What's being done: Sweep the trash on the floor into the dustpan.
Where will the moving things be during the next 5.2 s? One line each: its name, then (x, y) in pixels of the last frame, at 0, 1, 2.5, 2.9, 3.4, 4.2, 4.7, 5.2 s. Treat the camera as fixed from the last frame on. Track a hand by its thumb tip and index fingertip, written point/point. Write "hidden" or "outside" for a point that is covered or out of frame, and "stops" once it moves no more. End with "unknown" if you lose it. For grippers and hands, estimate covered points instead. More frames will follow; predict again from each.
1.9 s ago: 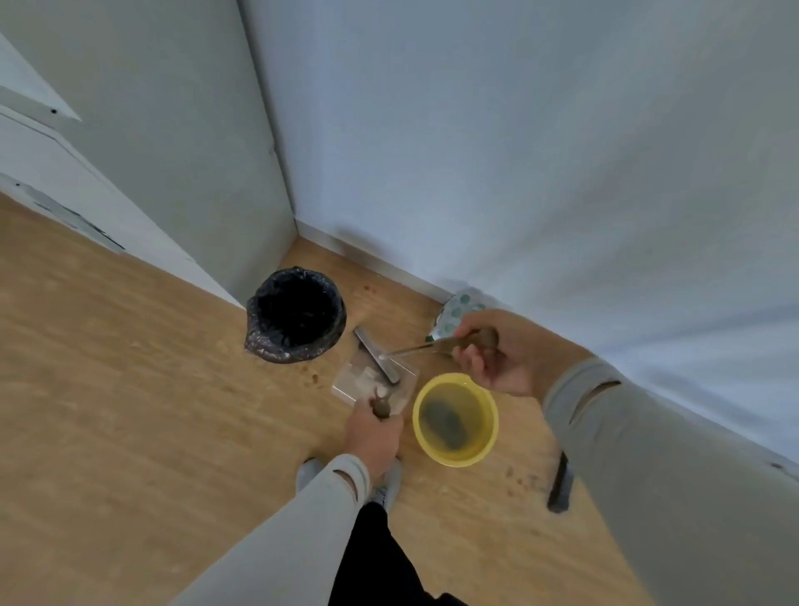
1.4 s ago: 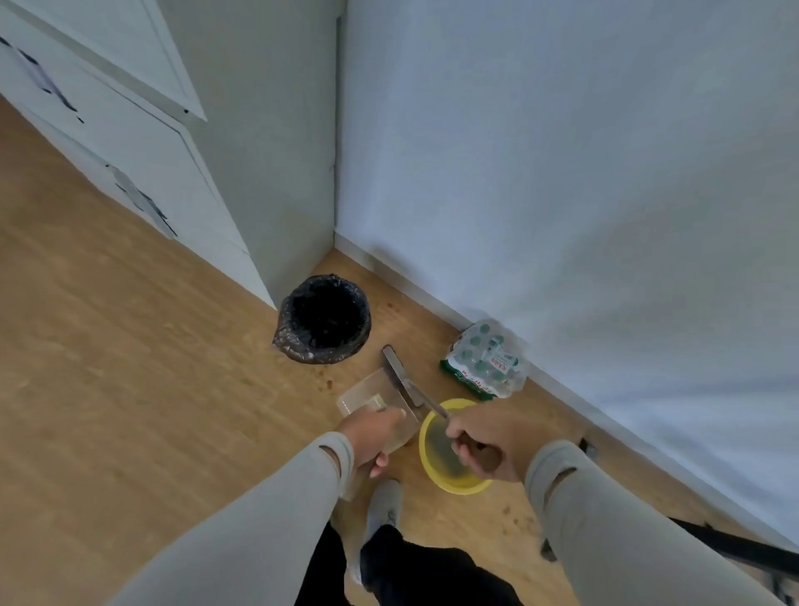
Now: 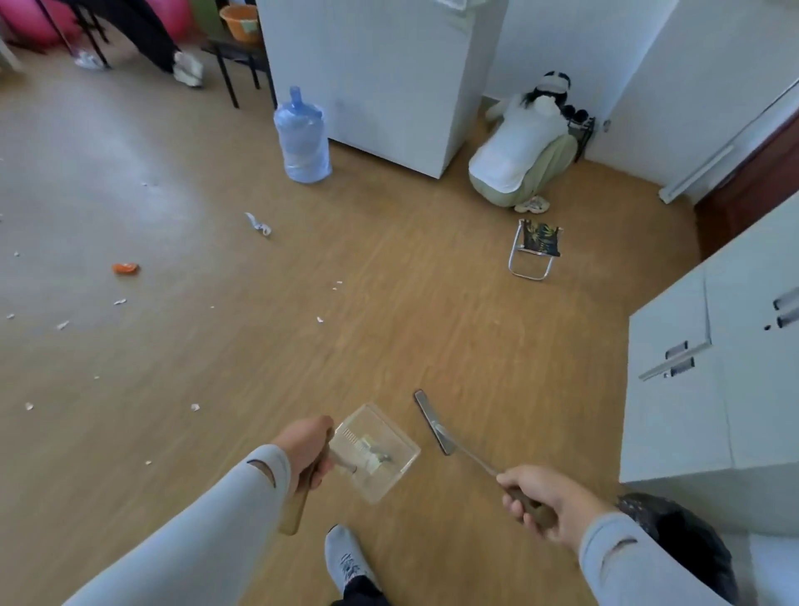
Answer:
clear long-handled dustpan: (371, 452) (279, 290) (269, 260) (267, 256) (267, 259) (153, 231) (142, 215) (136, 219)
broom with wooden grip: (472, 457) (365, 254) (323, 238) (315, 228) (310, 232) (205, 178) (178, 171) (167, 178)
small white paper scrap: (320, 320) (320, 320) (310, 335) hidden hidden hidden hidden hidden
left hand: (325, 439)/(327, 453) (221, 298)/(233, 311) (243, 256)/(250, 269) (243, 255)/(248, 261) (247, 262)/(247, 267) (114, 253)/(123, 250) (113, 233)/(122, 231) (106, 233)/(120, 235)
right hand: (500, 488)/(505, 497) (385, 271)/(381, 274) (345, 241)/(341, 246) (355, 224)/(348, 223) (344, 224)/(342, 228) (233, 180)/(230, 185) (204, 166)/(204, 179) (198, 157)/(198, 167)

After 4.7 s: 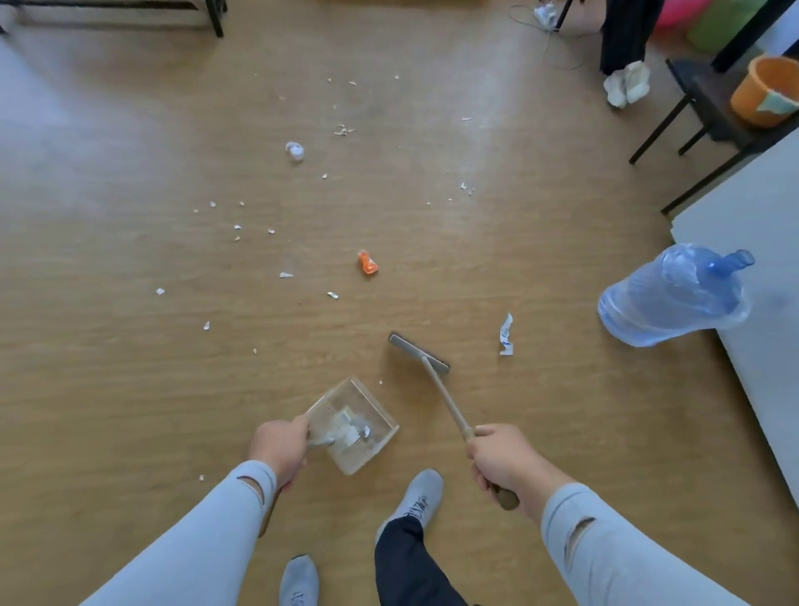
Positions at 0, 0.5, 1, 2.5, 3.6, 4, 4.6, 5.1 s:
clear long-handled dustpan: (350, 426) (342, 417) (336, 426) (515, 306) (324, 246) (297, 239) (293, 230) (295, 230)
broom with wooden grip: (451, 406) (421, 425) (424, 444) (609, 321) (440, 191) (386, 183) (367, 189) (311, 176)
orange wrapper: (367, 262) (367, 262) (367, 262) (367, 262) (367, 262) (367, 262) (294, 241) (302, 236)
twisted white paper strip: (506, 335) (506, 335) (506, 335) (513, 305) hidden hidden hidden hidden
small white paper scrap: (286, 275) (286, 275) (286, 275) (286, 275) (286, 275) (286, 275) (286, 275) (263, 176)
left hand: (294, 432)/(299, 450) (293, 412)/(300, 436) (296, 418)/(298, 442) (483, 297)/(486, 303) (267, 260)/(277, 271) (247, 246)/(255, 258) (250, 227)/(262, 248) (248, 233)/(257, 245)
right hand: (485, 456)/(468, 453) (487, 467)/(476, 449) (480, 488)/(472, 468) (665, 367)/(644, 352) (481, 214)/(470, 215) (413, 197)/(407, 203) (417, 185)/(409, 189) (358, 181)/(355, 192)

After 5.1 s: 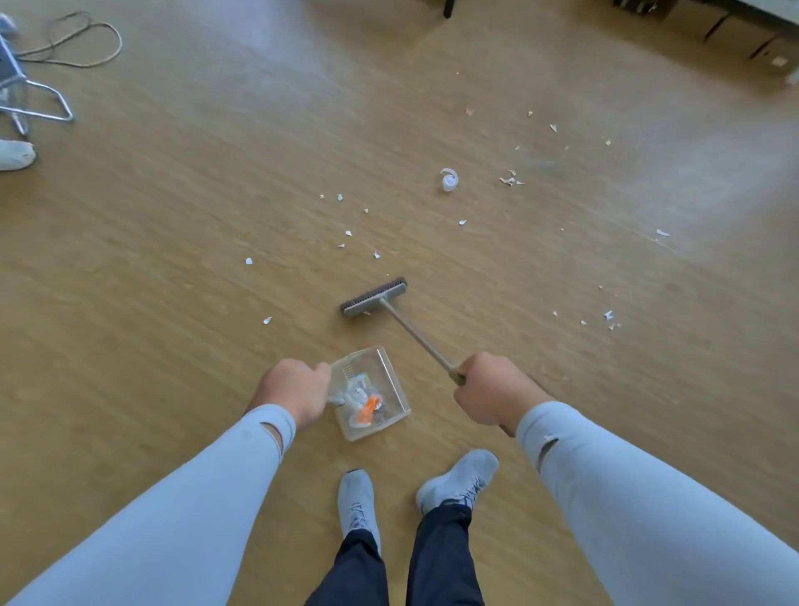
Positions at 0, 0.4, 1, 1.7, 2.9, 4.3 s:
clear long-handled dustpan: (366, 394) (361, 401) (365, 410) (321, 431) (328, 439) (692, 285)
broom with wooden grip: (422, 341) (494, 416) (453, 445) (443, 391) (462, 467) outside
orange wrapper: (368, 409) (362, 416) (365, 427) (330, 446) (339, 454) (693, 301)
small white paper scrap: (366, 312) (384, 345) (412, 396) hidden hidden hidden
left hand: (310, 370)/(310, 397) (314, 374)/(310, 401) (317, 377)/(315, 403) (230, 436)/(240, 463) (253, 422)/(259, 456) (635, 229)/(633, 249)
right hand: (475, 389)/(464, 397) (570, 478)/(549, 473) (499, 517)/(487, 489) (487, 443)/(471, 435) (568, 543)/(552, 516) outside

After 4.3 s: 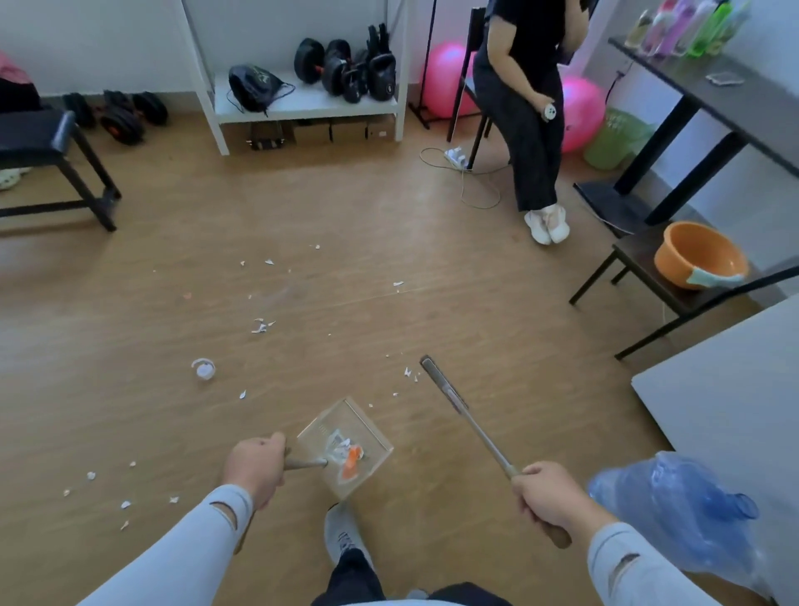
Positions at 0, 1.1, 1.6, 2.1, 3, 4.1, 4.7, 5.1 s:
clear long-handled dustpan: (343, 449) (331, 370) (326, 366) (327, 367) (324, 375) stops
broom with wooden grip: (483, 436) (431, 354) (425, 328) (422, 355) (389, 383) (442, 349) (390, 385) (404, 363)
orange wrapper: (352, 461) (337, 379) (331, 374) (332, 375) (331, 382) (319, 382) stops
cluster of small white paper scraps: (411, 374) (411, 374) (411, 374) (389, 382) hidden hidden hidden hidden
left hand: (272, 445)/(278, 467) (300, 371)/(296, 382) (305, 366)/(303, 377) (304, 366)/(303, 375) (308, 373)/(305, 385) stops
right hand: (523, 490)/(522, 499) (443, 383)/(441, 384) (461, 354)/(451, 354) (468, 381)/(456, 375) (438, 418)/(424, 415) (473, 382)/(469, 376) (453, 411)/(447, 403) (432, 394)/(422, 387)

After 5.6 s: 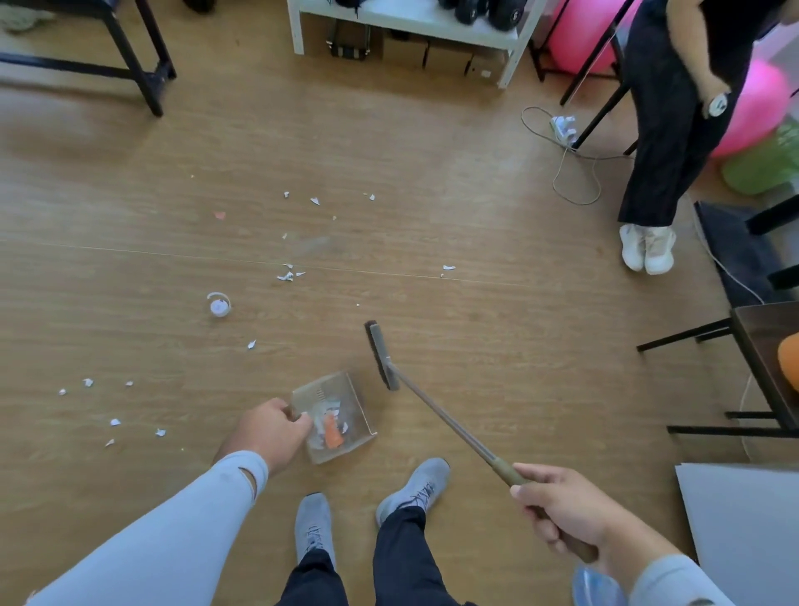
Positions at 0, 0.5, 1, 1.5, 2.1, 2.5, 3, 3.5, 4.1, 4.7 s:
clear long-handled dustpan: (331, 417) (395, 364) (362, 307) (343, 279) (343, 268) (344, 270) (392, 229) (463, 204) (482, 197) (485, 200)
broom with wooden grip: (449, 420) (529, 331) (483, 286) (442, 240) (436, 250) (423, 263) (517, 217) (542, 214) (565, 202) (574, 204)
orange wrapper: (332, 430) (400, 377) (367, 319) (347, 289) (348, 276) (351, 277) (396, 240) (462, 211) (484, 205) (488, 209)
left hand: (300, 413)/(293, 422) (322, 355)/(312, 376) (319, 301)/(316, 320) (324, 278)/(320, 291) (319, 264)/(320, 280) (319, 269)/(318, 286) (377, 233)/(372, 243) (447, 197)/(443, 203) (459, 188)/(458, 195) (461, 190)/(458, 202)
right hand: (518, 502)/(507, 479) (581, 395)/(566, 372) (542, 326)/(525, 315) (481, 263)/(466, 265) (509, 261)/(490, 259) (478, 278)/(461, 276) (560, 245)/(549, 235) (566, 237)/(556, 240) (598, 225)/(586, 226) (622, 225)/(606, 223)

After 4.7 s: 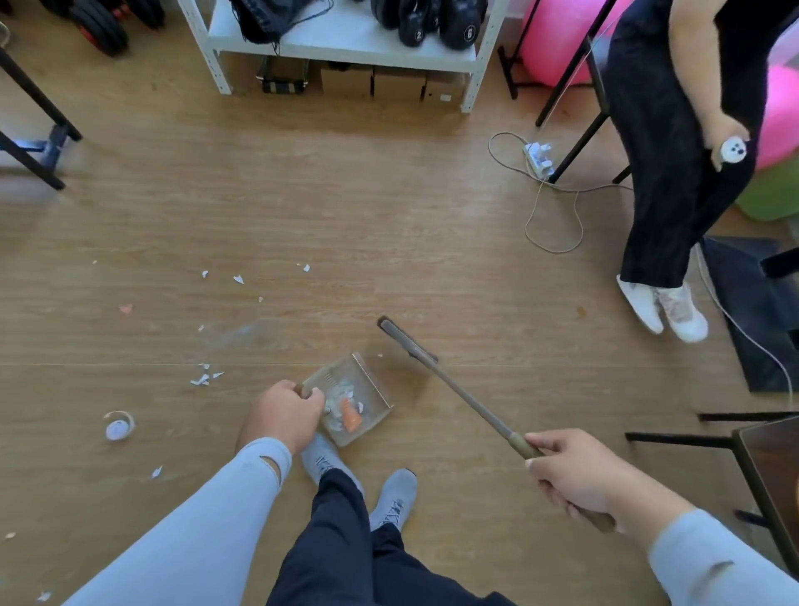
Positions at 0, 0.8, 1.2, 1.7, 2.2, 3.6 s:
clear long-handled dustpan: (347, 400) (349, 381) (332, 371) (332, 320) (350, 240) (363, 175)
broom with wooden grip: (474, 404) (483, 363) (435, 392) (503, 339) (446, 210) (495, 131)
orange wrapper: (350, 415) (351, 398) (337, 385) (334, 335) (355, 251) (369, 184)
left hand: (308, 392)/(303, 412) (308, 384)/(307, 399) (307, 376)/(304, 392) (283, 322)/(274, 340) (296, 254)/(292, 264) (309, 182)/(306, 203)
right hand: (535, 466)/(521, 437) (521, 418)/(514, 399) (503, 448)/(488, 426) (528, 396)/(519, 390) (439, 238)/(427, 232) (520, 165)/(510, 163)

